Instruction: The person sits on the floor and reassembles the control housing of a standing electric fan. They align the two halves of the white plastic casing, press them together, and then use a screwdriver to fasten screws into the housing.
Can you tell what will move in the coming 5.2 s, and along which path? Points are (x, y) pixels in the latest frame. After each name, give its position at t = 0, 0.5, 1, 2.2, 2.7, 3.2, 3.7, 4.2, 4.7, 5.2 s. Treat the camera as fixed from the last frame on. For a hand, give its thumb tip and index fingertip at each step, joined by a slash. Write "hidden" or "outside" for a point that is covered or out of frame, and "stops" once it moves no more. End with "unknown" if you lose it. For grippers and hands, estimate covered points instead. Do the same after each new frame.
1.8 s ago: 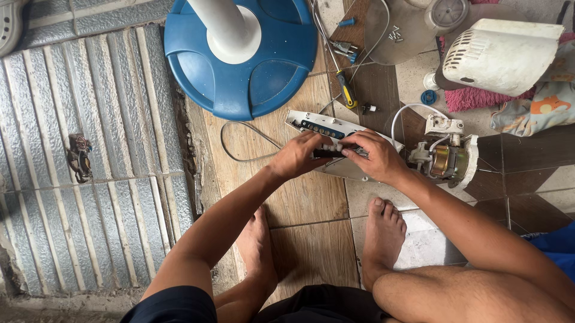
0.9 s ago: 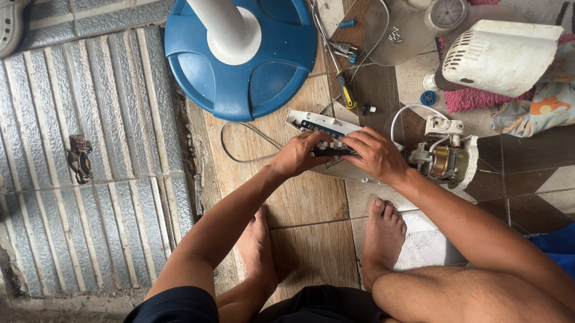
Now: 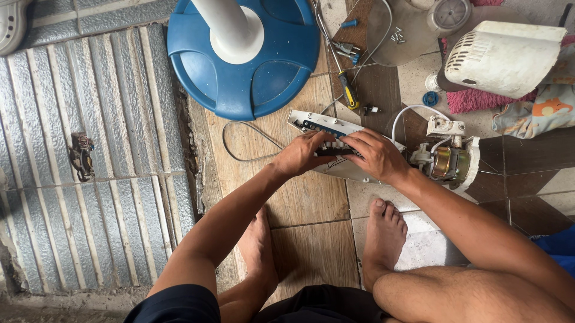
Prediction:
left hand: (333, 160)/(332, 139) (333, 160)/(331, 139) (333, 158)/(331, 137) (333, 149)/(333, 124) (317, 153)/(317, 116) (318, 156)/(327, 125) (324, 152)/(327, 127) stops
right hand: (347, 159)/(343, 140) (347, 159)/(342, 139) (347, 158)/(343, 138) (346, 148)/(347, 128) (346, 151)/(350, 141) (342, 150)/(345, 142) (344, 146)/(347, 140) (343, 145)/(352, 139) (343, 151)/(345, 122) (346, 148)/(347, 130)

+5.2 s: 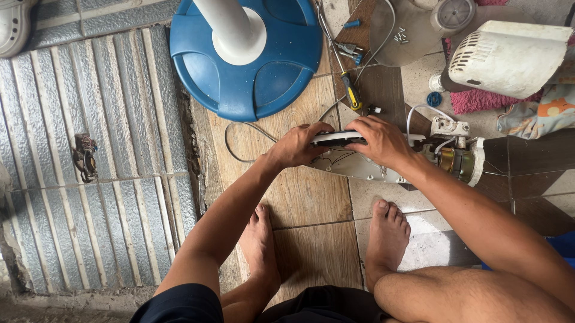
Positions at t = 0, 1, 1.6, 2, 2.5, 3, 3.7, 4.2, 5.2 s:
left hand: (328, 151)/(330, 131) (323, 156)/(319, 141) (322, 157)/(321, 142) (322, 154)/(320, 143) (331, 149)/(332, 129) (335, 147)/(335, 128) (334, 145)/(333, 126) (341, 143)/(343, 122) (337, 140)/(339, 119)
right hand: (348, 148)/(350, 130) (356, 152)/(356, 137) (351, 149)/(360, 130) (353, 149)/(356, 131) (353, 149)/(353, 129) (353, 147)/(353, 129) (353, 145)/(353, 127) (355, 144)/(361, 120) (354, 138)/(355, 116)

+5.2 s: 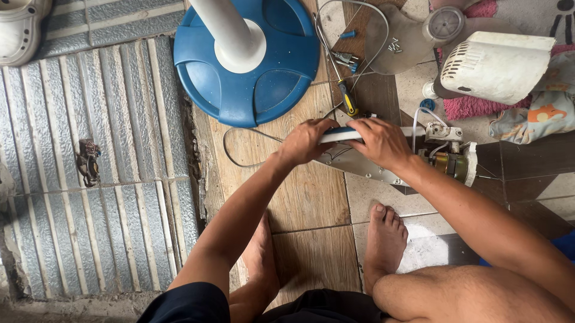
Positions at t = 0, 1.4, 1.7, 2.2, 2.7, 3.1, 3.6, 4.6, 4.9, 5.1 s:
white casing half with blue control panel: (354, 134) (365, 121) (365, 120) stops
left hand: (335, 145)/(336, 124) (334, 150)/(325, 135) (336, 147)/(326, 132) (338, 144)/(330, 131) (337, 143)/(330, 131) (338, 142)/(331, 130) (337, 144)/(329, 128) (340, 141)/(332, 128) (338, 141)/(327, 126) (339, 145)/(334, 128)
right hand: (351, 143)/(352, 122) (345, 139)/(344, 135) (345, 139)/(344, 134) (346, 138)/(343, 135) (345, 138)/(342, 135) (345, 138)/(341, 134) (344, 138)/(342, 135) (345, 137)/(342, 133) (344, 135)/(344, 128) (346, 136)/(361, 117)

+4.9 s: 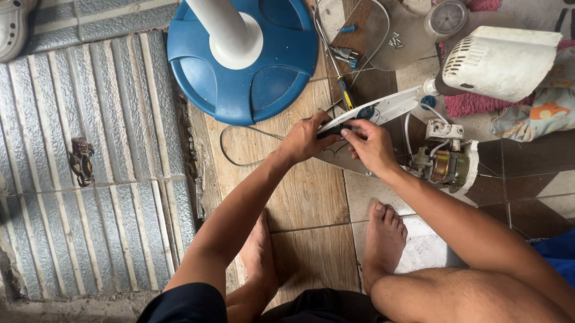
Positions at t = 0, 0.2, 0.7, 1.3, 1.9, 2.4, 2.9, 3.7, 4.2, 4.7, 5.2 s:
white casing half with blue control panel: (363, 110) (365, 114) (363, 134) (363, 136) (364, 133) (363, 135) (364, 134) (366, 134) (365, 135) (362, 133) (360, 134)
black switch block with white buttons: (335, 130) (339, 131) hidden hidden hidden hidden hidden (340, 126) (339, 127) (342, 138) (343, 140)
left hand: (337, 139)/(326, 124) (338, 143)/(333, 126) (336, 147)/(332, 124) (333, 150)/(336, 124) (340, 145)/(333, 124) (335, 144)/(337, 126) (331, 149)/(336, 126) (329, 145)/(326, 124) (333, 145)/(327, 125) (332, 143)/(332, 123) (339, 150)/(336, 135)
right hand: (344, 133)/(343, 126) (345, 134)/(360, 115) (355, 137)/(354, 123) (357, 147)/(353, 125) (354, 145)/(353, 123) (351, 141)/(353, 123) (359, 145)/(353, 126) (359, 142)/(365, 125) (357, 145)/(361, 124) (351, 145)/(355, 122) (347, 150)/(349, 132)

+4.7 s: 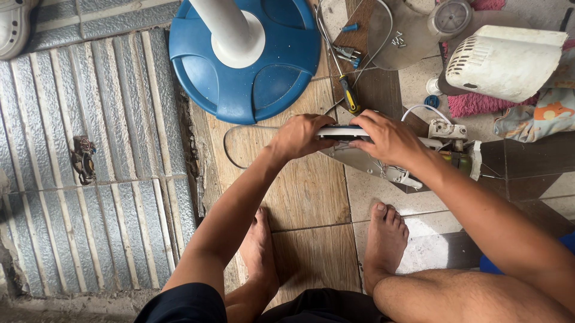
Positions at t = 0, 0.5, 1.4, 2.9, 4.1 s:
white casing half with blue control panel: (363, 133) (361, 134) (362, 129) (372, 123) (370, 123)
left hand: (333, 143)/(333, 123) (340, 150)/(337, 135) (342, 148)/(339, 132) (345, 145)/(339, 130) (344, 140)/(340, 129)
right hand: (352, 145)/(356, 122) (348, 150)/(350, 132) (352, 142)/(367, 111) (352, 142)/(357, 134) (353, 137)/(363, 134)

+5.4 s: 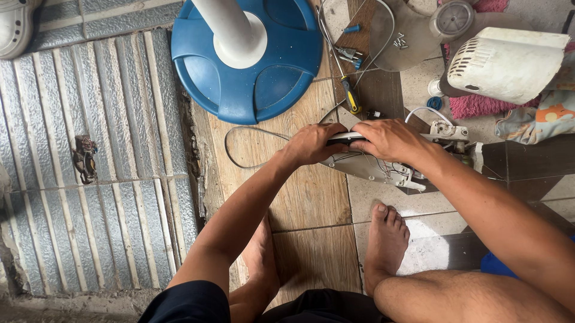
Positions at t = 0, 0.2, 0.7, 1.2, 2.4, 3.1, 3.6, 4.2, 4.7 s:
right hand: (352, 148)/(364, 136) (355, 148)/(359, 132) (366, 149)/(367, 135) (366, 149)/(363, 131) (360, 152)/(359, 128) (359, 147)/(357, 129) (360, 144)/(358, 130) stops

